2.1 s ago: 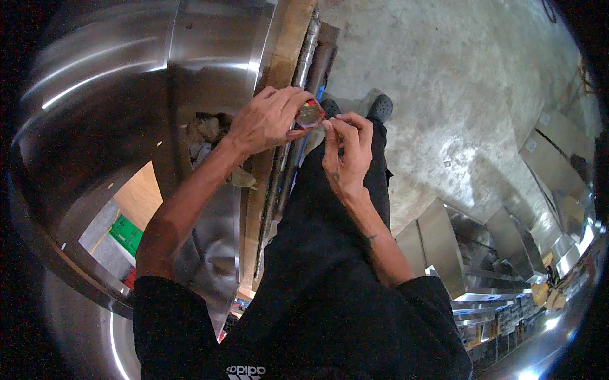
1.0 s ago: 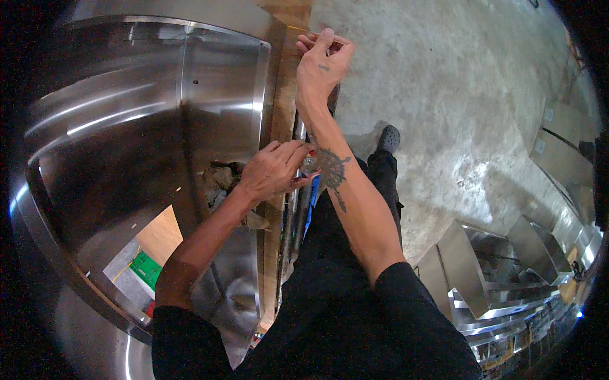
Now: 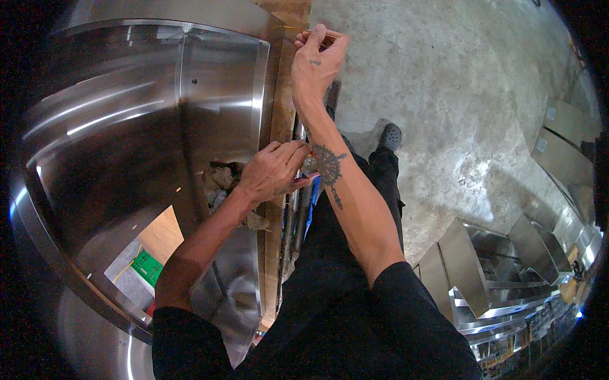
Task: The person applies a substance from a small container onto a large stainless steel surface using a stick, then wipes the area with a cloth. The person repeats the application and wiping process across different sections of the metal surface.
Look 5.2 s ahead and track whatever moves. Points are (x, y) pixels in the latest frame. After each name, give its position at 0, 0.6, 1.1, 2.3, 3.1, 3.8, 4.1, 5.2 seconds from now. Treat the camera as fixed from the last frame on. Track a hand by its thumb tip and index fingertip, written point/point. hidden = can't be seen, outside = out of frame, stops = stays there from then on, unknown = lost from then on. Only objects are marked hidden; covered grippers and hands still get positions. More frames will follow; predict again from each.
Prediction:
thin wooden applicator stick: (304, 31) (306, 32) (303, 34) (329, 164) (321, 46) (301, 34) (300, 34) (327, 163)
right hand: (320, 25)/(317, 34) (326, 27)/(321, 35) (321, 29)/(319, 37) (333, 165)/(338, 163) (343, 42)/(336, 48) (323, 28)/(318, 37) (321, 28)/(318, 37) (334, 167)/(338, 166)

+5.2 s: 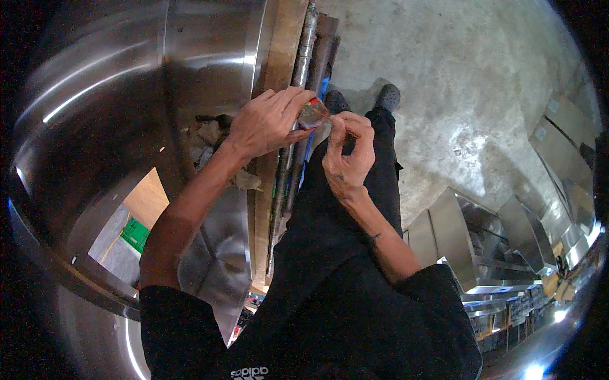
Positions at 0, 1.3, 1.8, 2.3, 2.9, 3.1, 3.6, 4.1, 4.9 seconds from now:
thin wooden applicator stick: (328, 116) outside outside outside outside outside outside (342, 16) (330, 120)
left hand: (312, 128)/(310, 94) (309, 136)/(298, 98) (307, 137)/(297, 99) (309, 131)/(298, 100) (308, 136)/(298, 99) (309, 129)/(298, 101) (308, 135)/(295, 101) (311, 131)/(306, 96) (313, 127)/(311, 93)
right hand: (335, 121)/(341, 120) outside outside outside outside outside outside (369, 12)/(361, 18) (338, 124)/(344, 121)

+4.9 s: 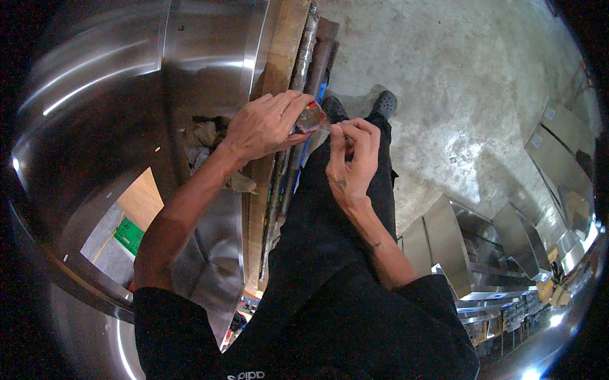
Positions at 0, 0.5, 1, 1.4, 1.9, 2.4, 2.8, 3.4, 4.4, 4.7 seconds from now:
thin wooden applicator stick: (327, 124) (347, 26) outside outside outside (344, 51) (329, 126) (338, 120) outside outside
left hand: (309, 131)/(309, 97) (307, 136)/(306, 100) (305, 141)/(297, 104) (305, 136)/(296, 107) (300, 141)/(296, 105) (312, 136)/(308, 101) (308, 131)/(309, 99) (311, 134)/(310, 98) (303, 138)/(296, 111) (301, 139)/(296, 109)
right hand: (335, 129)/(341, 126) (377, 20)/(368, 24) outside outside outside (373, 50)/(365, 55) (339, 132)/(347, 130) (353, 128)/(363, 127) outside outside

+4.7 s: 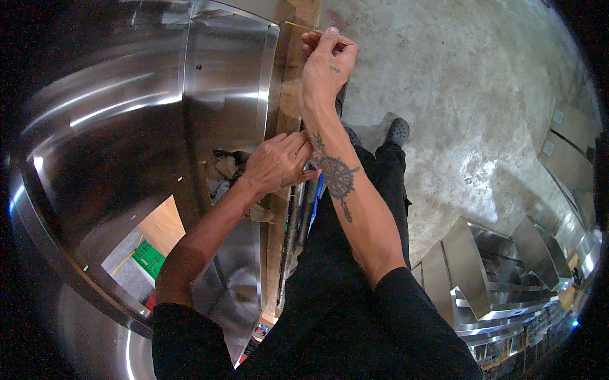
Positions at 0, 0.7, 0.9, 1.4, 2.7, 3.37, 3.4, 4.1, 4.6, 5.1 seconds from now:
small clear cup with red trim: (313, 157) (312, 158) (312, 157) (312, 158) (312, 158) (314, 162) (314, 162) (315, 158) (324, 152) (324, 152)
thin wooden applicator stick: (310, 29) (307, 29) (313, 31) (307, 32) (305, 32) (305, 36) (305, 36) (307, 32) (366, 114) (337, 154)
left hand: (314, 172)/(309, 144) (316, 172)/(307, 146) (314, 172)/(307, 146) (315, 173)/(306, 147) (314, 174)/(306, 146) (315, 177)/(307, 149) (315, 177)/(308, 148) (316, 172)/(309, 144) (326, 168)/(324, 135) (326, 167)/(321, 133)
right hand: (334, 27)/(327, 35) (329, 27)/(325, 35) (336, 29)/(328, 36) (330, 29)/(324, 37) (327, 30)/(322, 37) (326, 33)/(322, 41) (326, 34)/(322, 41) (328, 28)/(324, 37) (389, 119)/(389, 122) (337, 160)/(343, 158)

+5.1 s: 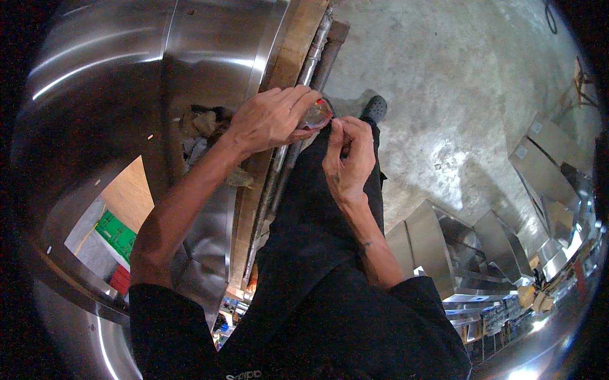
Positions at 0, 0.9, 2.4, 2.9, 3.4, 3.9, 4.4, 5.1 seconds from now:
thin wooden applicator stick: (332, 118) outside outside outside stops
left hand: (317, 130)/(315, 94) (314, 127)/(313, 96) (312, 130)/(301, 105) stops
right hand: (332, 124)/(339, 123) outside/(358, 5) outside outside stops

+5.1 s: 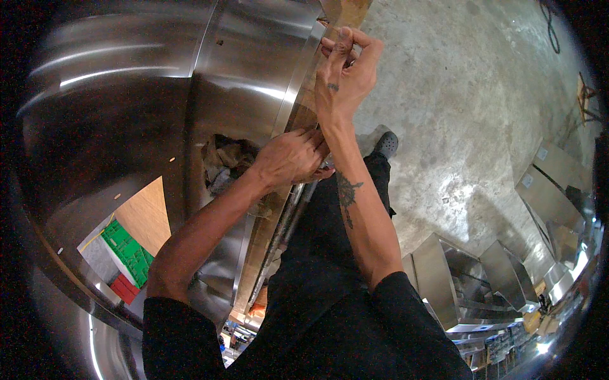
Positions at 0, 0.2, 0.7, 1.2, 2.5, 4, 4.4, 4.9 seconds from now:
small clear cup with red trim: (327, 161) (327, 160) (330, 158) (339, 144) outside (277, 375) (274, 375) (272, 374)
thin wooden applicator stick: (333, 28) (334, 27) (345, 35) (449, 167) outside hidden (57, 319) (58, 320)
left hand: (328, 171)/(319, 145) (328, 171)/(318, 146) (331, 169)/(327, 142) (343, 157)/(339, 127) outside (290, 375)/(266, 375) (289, 374)/(261, 374) (286, 372)/(260, 375)
right hand: (340, 33)/(348, 38) (340, 33)/(349, 37) (350, 42)/(357, 46) (461, 180)/(460, 172) outside unknown

